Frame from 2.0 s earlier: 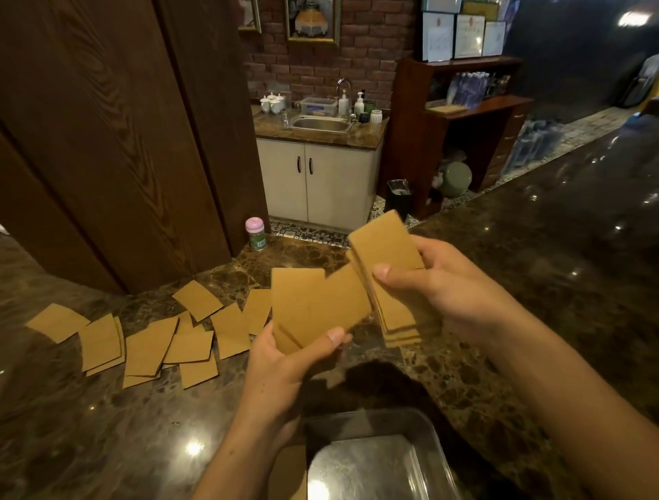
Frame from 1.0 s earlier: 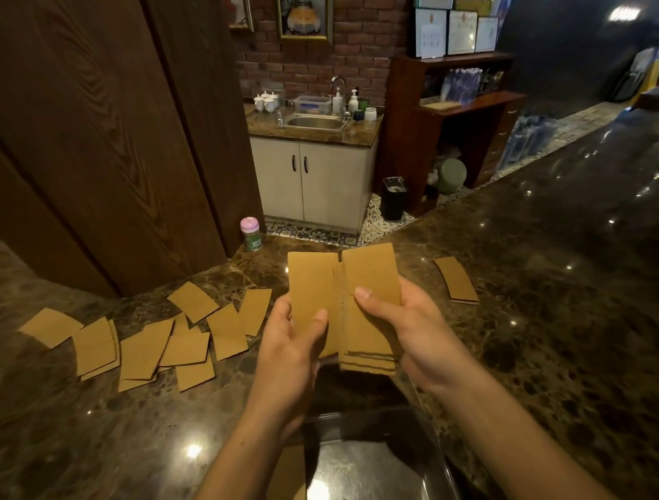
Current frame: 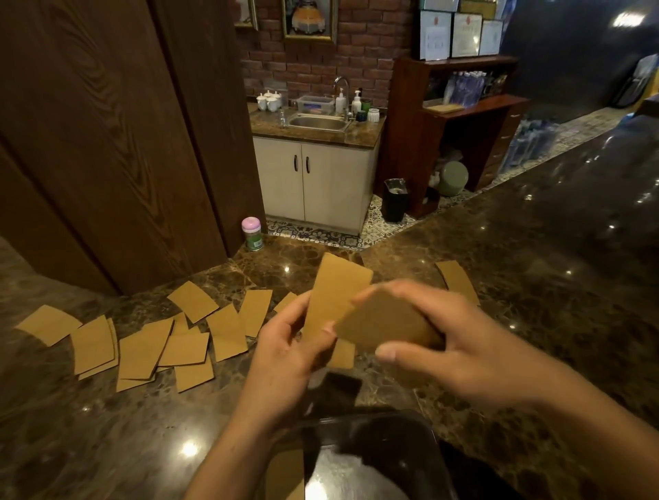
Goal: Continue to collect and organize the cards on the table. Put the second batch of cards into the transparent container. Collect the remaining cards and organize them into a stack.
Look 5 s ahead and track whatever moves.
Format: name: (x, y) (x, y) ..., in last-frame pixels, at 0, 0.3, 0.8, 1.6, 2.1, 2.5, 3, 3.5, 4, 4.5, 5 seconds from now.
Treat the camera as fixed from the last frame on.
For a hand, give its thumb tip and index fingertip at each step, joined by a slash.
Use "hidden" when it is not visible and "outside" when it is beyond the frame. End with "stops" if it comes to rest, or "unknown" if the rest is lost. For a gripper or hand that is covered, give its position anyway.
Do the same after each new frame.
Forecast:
stack of brown cardboard cards: (373, 314) (382, 310) (349, 329) (339, 413) (343, 417) (357, 452) (374, 496) outside (339, 489) (338, 467) (338, 467)
left hand: (335, 325)/(340, 289) (364, 357)/(376, 335) (344, 298)/(358, 292) (363, 378)/(356, 328) (362, 384)/(367, 338) unknown
right hand: (379, 346)/(357, 301) (370, 320)/(359, 299) (344, 315)/(331, 287) outside/(347, 411) (338, 482)/(346, 403) unknown

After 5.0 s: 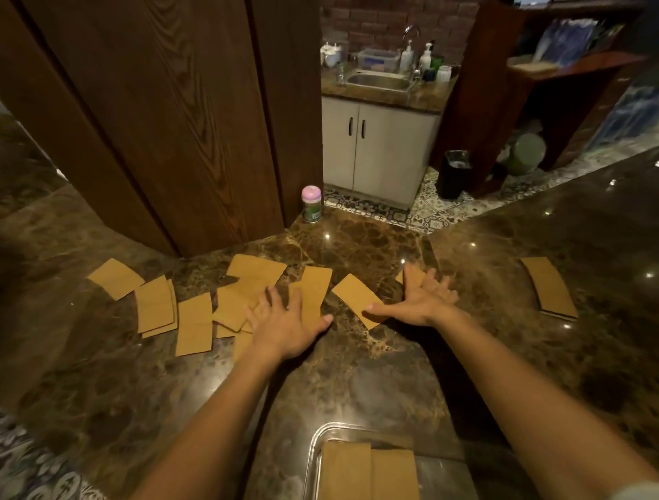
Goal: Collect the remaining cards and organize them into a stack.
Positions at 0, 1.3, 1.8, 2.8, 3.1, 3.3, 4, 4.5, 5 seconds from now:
stack of brown cardboard cards: (314, 294) (348, 300) (356, 294) (377, 302) (393, 306) (402, 315) (415, 287) (431, 292) (443, 295)
left hand: (331, 312)/(295, 285) (344, 325)/(319, 275) (362, 331)/(352, 290) (357, 284)/(349, 281) (365, 290)/(376, 288) (375, 274)/(412, 281) (422, 298)/(410, 264) (422, 291)/(420, 263) (422, 289)/(419, 259)
right hand: (366, 308)/(410, 261) (365, 309)/(404, 293) (353, 297)/(378, 288) (380, 306)/(409, 278) (409, 290)/(425, 264) (402, 291)/(423, 248) (481, 263)/(483, 242) (454, 287)/(453, 259) (464, 288)/(457, 262)

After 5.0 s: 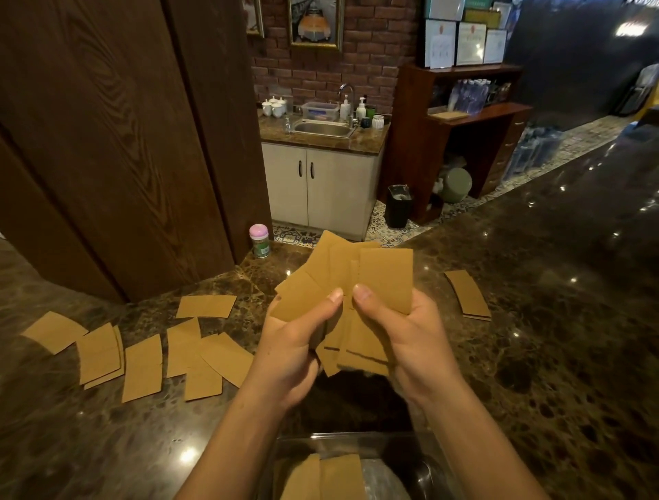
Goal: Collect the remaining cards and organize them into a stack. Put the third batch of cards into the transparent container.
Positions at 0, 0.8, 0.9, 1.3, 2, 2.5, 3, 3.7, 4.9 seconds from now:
stack of brown cardboard cards: (355, 302) (369, 305) (372, 304) (382, 299) (371, 301) (380, 297) (341, 290) (371, 333) outside
left hand: (334, 297)/(335, 275) (348, 325)/(330, 276) (347, 330)/(328, 276) (345, 351)/(341, 298) (335, 303)/(332, 270) (339, 266)/(349, 238) (343, 254)/(339, 223) (392, 303)/(397, 264) outside
right hand: (363, 292)/(362, 274) (383, 285)/(383, 269) (386, 284)/(391, 270) (403, 276)/(396, 258) (392, 276)/(389, 261) (388, 271)/(377, 261) (328, 344)/(340, 273) (371, 405)/(372, 302) outside

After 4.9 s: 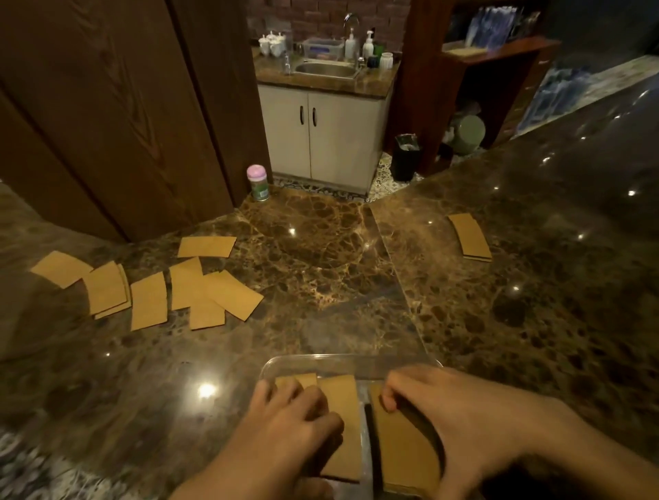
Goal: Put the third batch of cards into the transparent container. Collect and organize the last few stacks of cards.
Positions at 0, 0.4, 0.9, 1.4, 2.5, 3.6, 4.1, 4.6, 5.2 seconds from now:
stack of brown cardboard cards: (404, 441) (382, 437) (385, 436) (375, 427) hidden hidden hidden hidden hidden
stack of brown cardboard cards: (210, 292) (210, 292) (210, 292) (210, 292) (210, 287) (184, 286) (203, 244) (223, 252) (298, 250)
stack of brown cardboard cards: (107, 289) (107, 289) (107, 289) (107, 289) (106, 282) (72, 262) (156, 287) (177, 258) (240, 279)
left hand: outside/(320, 456) (317, 455)/(332, 418) (301, 478)/(318, 452) (314, 472)/(329, 444) (137, 278)/(93, 288) (91, 270)/(33, 259) (176, 291)/(127, 286) (192, 245)/(174, 246) (276, 220)/(280, 219)
right hand: (407, 470)/(378, 416) (403, 499)/(359, 401) (407, 481)/(365, 394) (387, 463)/(366, 399) (198, 300)/(241, 268) (160, 291)/(193, 268) (187, 255)/(207, 226) (211, 245)/(209, 245) (302, 240)/(294, 238)

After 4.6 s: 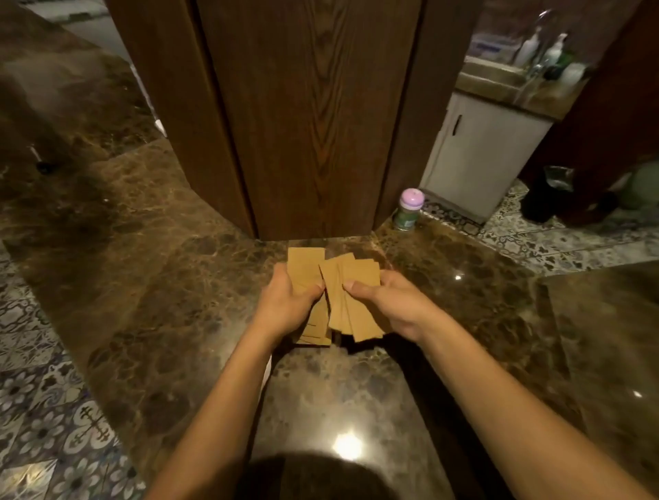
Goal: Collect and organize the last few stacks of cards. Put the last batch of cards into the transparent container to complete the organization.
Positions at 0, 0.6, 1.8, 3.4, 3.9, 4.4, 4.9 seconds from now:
stack of brown cardboard cards: (355, 297) (469, 349) (575, 365) outside outside outside outside
stack of brown cardboard cards: (308, 294) (374, 343) stops
left hand: (326, 280)/(304, 271) (458, 304)/(452, 295) (610, 396)/(576, 318) outside outside outside outside
right hand: (345, 286)/(341, 282) (475, 334)/(460, 321) (648, 468)/(653, 405) outside outside outside outside

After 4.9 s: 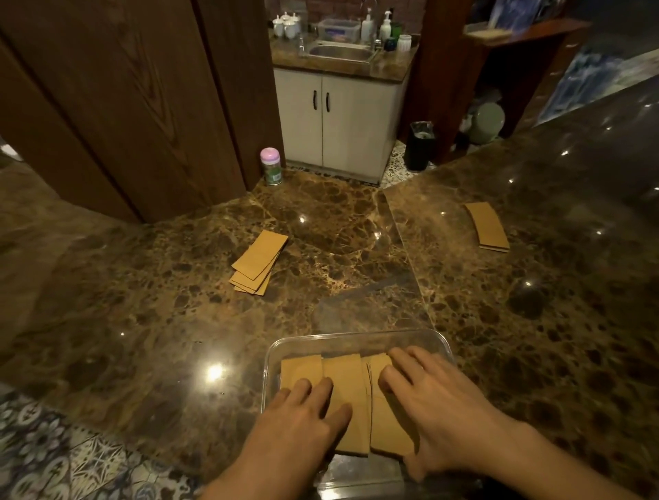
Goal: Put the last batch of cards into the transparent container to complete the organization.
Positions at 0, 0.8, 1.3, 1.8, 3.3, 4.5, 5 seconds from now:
stack of brown cardboard cards: (258, 262) (258, 262) (258, 262) (265, 263) (371, 244) (363, 266) (334, 385)
left hand: outside/(331, 438) (307, 488)/(334, 436) (315, 277)/(298, 267) (284, 257)/(253, 241) (370, 248)/(364, 217) (373, 245)/(391, 233) unknown
right hand: (401, 463)/(377, 369) (372, 446)/(369, 374) (358, 407)/(371, 372) (386, 369)/(384, 372) (465, 226)/(463, 196) (363, 270)/(376, 215) (327, 427)/(320, 332)

